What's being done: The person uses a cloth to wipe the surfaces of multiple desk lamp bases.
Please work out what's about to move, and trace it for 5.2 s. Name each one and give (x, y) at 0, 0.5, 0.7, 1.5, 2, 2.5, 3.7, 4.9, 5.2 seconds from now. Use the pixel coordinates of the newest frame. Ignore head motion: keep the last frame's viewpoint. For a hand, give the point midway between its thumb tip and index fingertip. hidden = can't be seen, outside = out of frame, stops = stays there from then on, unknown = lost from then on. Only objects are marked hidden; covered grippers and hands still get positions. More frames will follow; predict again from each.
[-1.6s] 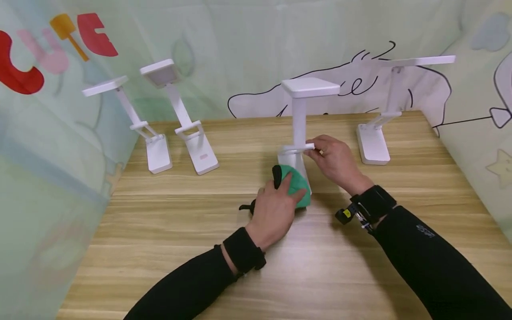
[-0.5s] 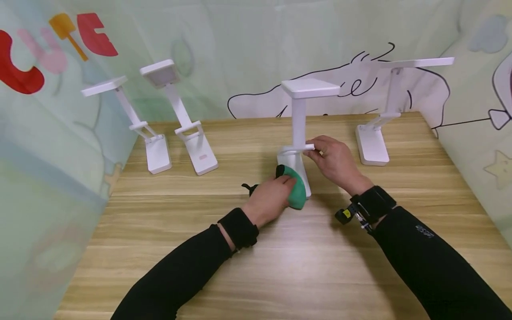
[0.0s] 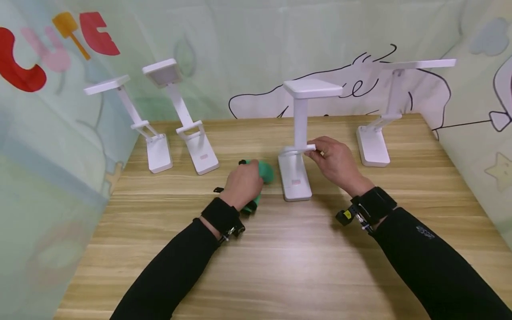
green cleaning cloth: (258, 180) (276, 174) (281, 179) (255, 195) (252, 195) (253, 194) (252, 194) (251, 193) (252, 183)
white folding desk lamp: (300, 139) (301, 139) (302, 139) (302, 140) (302, 139) (303, 139) (320, 121) (333, 108) (334, 108)
left hand: (265, 174) (284, 164) (289, 174) (266, 196) (260, 191) (261, 191) (261, 192) (260, 189) (261, 172)
right hand: (311, 152) (311, 151) (312, 152) (316, 156) (302, 193) (305, 191) (317, 173) (329, 160) (330, 161)

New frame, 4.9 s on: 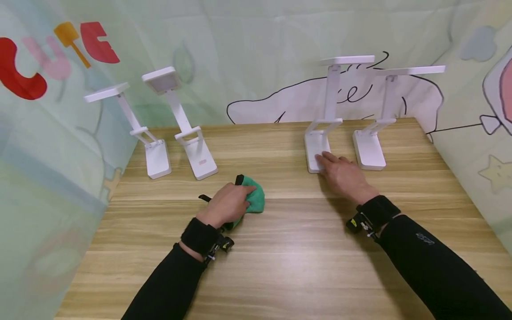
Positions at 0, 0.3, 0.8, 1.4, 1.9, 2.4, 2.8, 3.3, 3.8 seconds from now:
green cleaning cloth: (250, 197) (250, 187) (267, 179) (278, 180) (279, 180) (302, 181) (302, 183) stops
white folding desk lamp: (183, 123) (183, 123) (183, 123) (183, 123) (183, 123) (183, 123) (183, 123) (190, 125) (216, 135)
left hand: (258, 193) (259, 176) (270, 163) (284, 162) (285, 164) (227, 164) (219, 162) (223, 169) (242, 180)
right hand: (326, 164) (326, 165) (297, 167) (284, 172) (286, 168) (313, 168) (312, 170) stops

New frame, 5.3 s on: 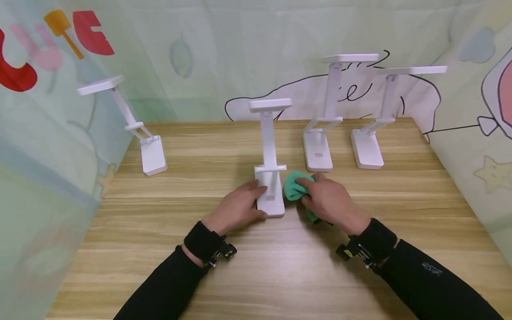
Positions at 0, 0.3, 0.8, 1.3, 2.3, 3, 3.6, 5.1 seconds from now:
green cleaning cloth: (299, 190) (267, 189) (272, 188) (271, 187) (303, 201) (293, 205) (281, 191) (275, 215)
right hand: (302, 188) (274, 187) (280, 183) (276, 183) (301, 196) (295, 202) (284, 190) (280, 214)

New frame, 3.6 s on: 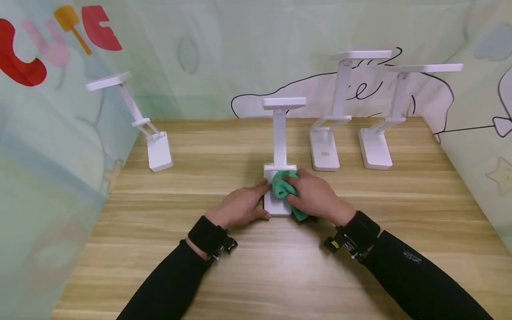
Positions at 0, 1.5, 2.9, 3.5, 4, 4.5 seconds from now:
green cleaning cloth: (286, 190) (280, 214) (298, 201) (277, 210) (295, 208) (298, 201)
left hand: (277, 199) (277, 198) (278, 199) (276, 188) (275, 191) (276, 192)
right hand: (290, 189) (286, 213) (301, 193) (282, 207) (302, 200) (305, 198)

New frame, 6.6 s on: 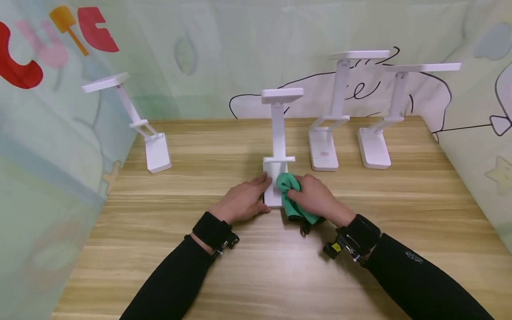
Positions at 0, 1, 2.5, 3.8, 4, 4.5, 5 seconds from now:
green cleaning cloth: (292, 197) (290, 205) (265, 180) (253, 187) (251, 200) (246, 185) (258, 203)
left hand: (277, 192) (274, 188) (272, 180) (262, 180) (260, 195) (256, 178) (269, 189)
right hand: (295, 192) (293, 194) stops

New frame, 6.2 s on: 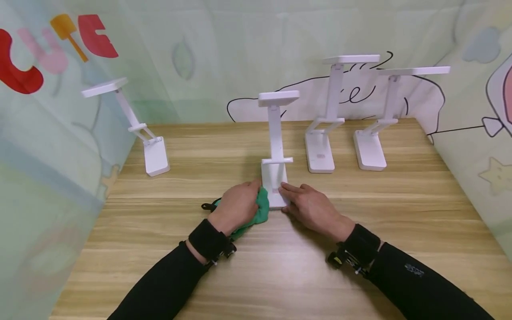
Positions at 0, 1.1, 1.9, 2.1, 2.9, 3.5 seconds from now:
green cleaning cloth: (254, 212) (251, 217) (239, 200) (250, 190) (250, 180) (272, 179)
left hand: (263, 195) (270, 202) (249, 180) (261, 172) (261, 172) (292, 173)

